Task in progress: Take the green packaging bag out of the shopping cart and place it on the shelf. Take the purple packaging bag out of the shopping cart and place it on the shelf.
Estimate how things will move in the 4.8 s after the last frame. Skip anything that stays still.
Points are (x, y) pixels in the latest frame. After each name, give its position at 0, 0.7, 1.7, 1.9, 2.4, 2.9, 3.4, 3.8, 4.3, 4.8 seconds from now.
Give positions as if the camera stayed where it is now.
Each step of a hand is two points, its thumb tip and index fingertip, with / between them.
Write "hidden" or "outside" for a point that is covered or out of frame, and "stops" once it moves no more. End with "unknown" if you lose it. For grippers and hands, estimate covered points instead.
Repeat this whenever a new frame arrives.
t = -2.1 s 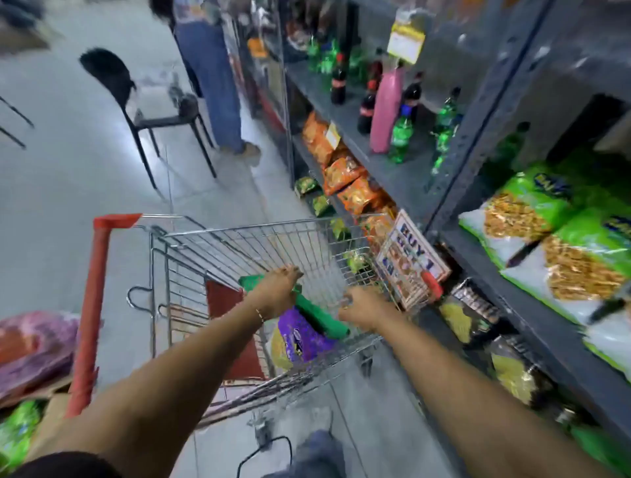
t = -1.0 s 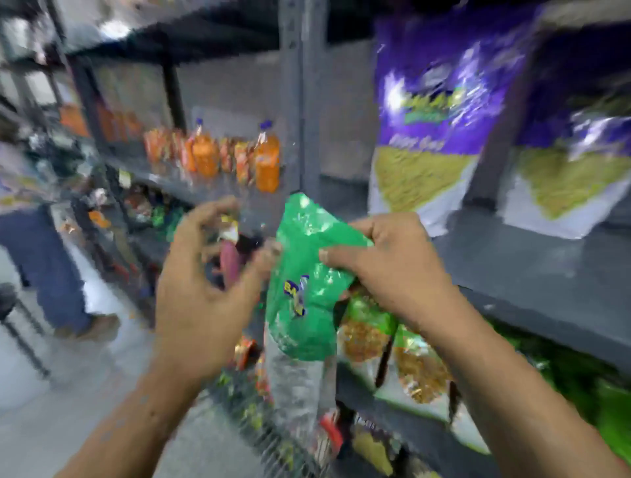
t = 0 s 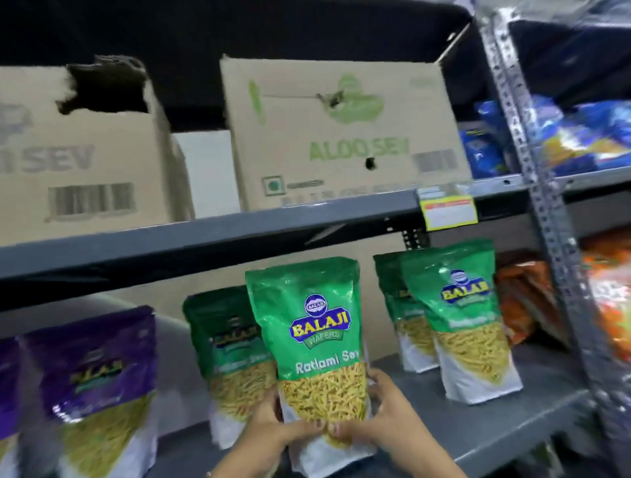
green Balaji Ratlami Sev bag: (317, 360) (334, 349) hidden hidden hidden hidden (336, 347) stops
purple Balaji Aloo Sev bag: hidden hidden hidden hidden hidden outside (90, 434) (67, 445) hidden hidden
left hand: (330, 448)/(309, 385) (345, 434)/(318, 377) unknown
right hand: (334, 453)/(351, 381) (345, 416)/(376, 361) unknown

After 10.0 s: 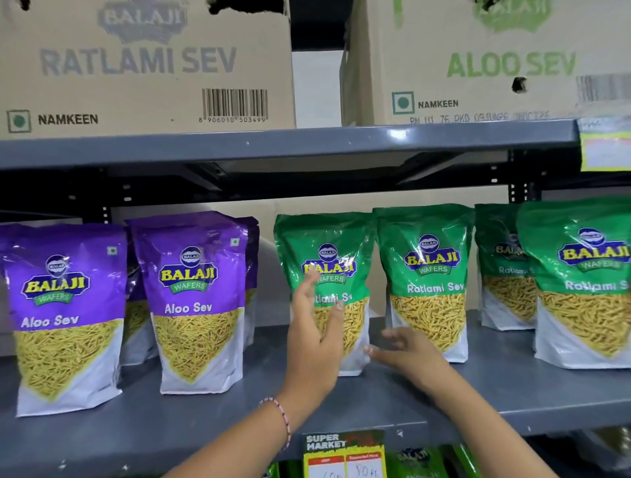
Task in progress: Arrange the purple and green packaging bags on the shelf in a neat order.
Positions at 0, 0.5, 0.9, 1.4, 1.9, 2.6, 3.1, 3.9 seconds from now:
green Balaji Ratlami Sev bag: (427, 283) (423, 284) (427, 287) (432, 289) (440, 289) stops
green Balaji Ratlami Sev bag: (329, 289) (329, 289) (329, 289) (329, 289) (327, 294) (327, 303) stops
left hand: (339, 302)/(322, 272) (438, 303)/(401, 310) (439, 312)/(402, 313) (444, 320)/(428, 320) (325, 316)/(282, 310) (327, 335)/(309, 325) (305, 349)/(286, 329) (193, 362)/(167, 348)
right hand: (361, 350)/(376, 339) (445, 344)/(454, 316) (456, 350)/(471, 323) (466, 354)/(483, 324) (364, 351)/(375, 322) (350, 358)/(360, 341) (350, 359)/(365, 330) (222, 372)/(232, 345)

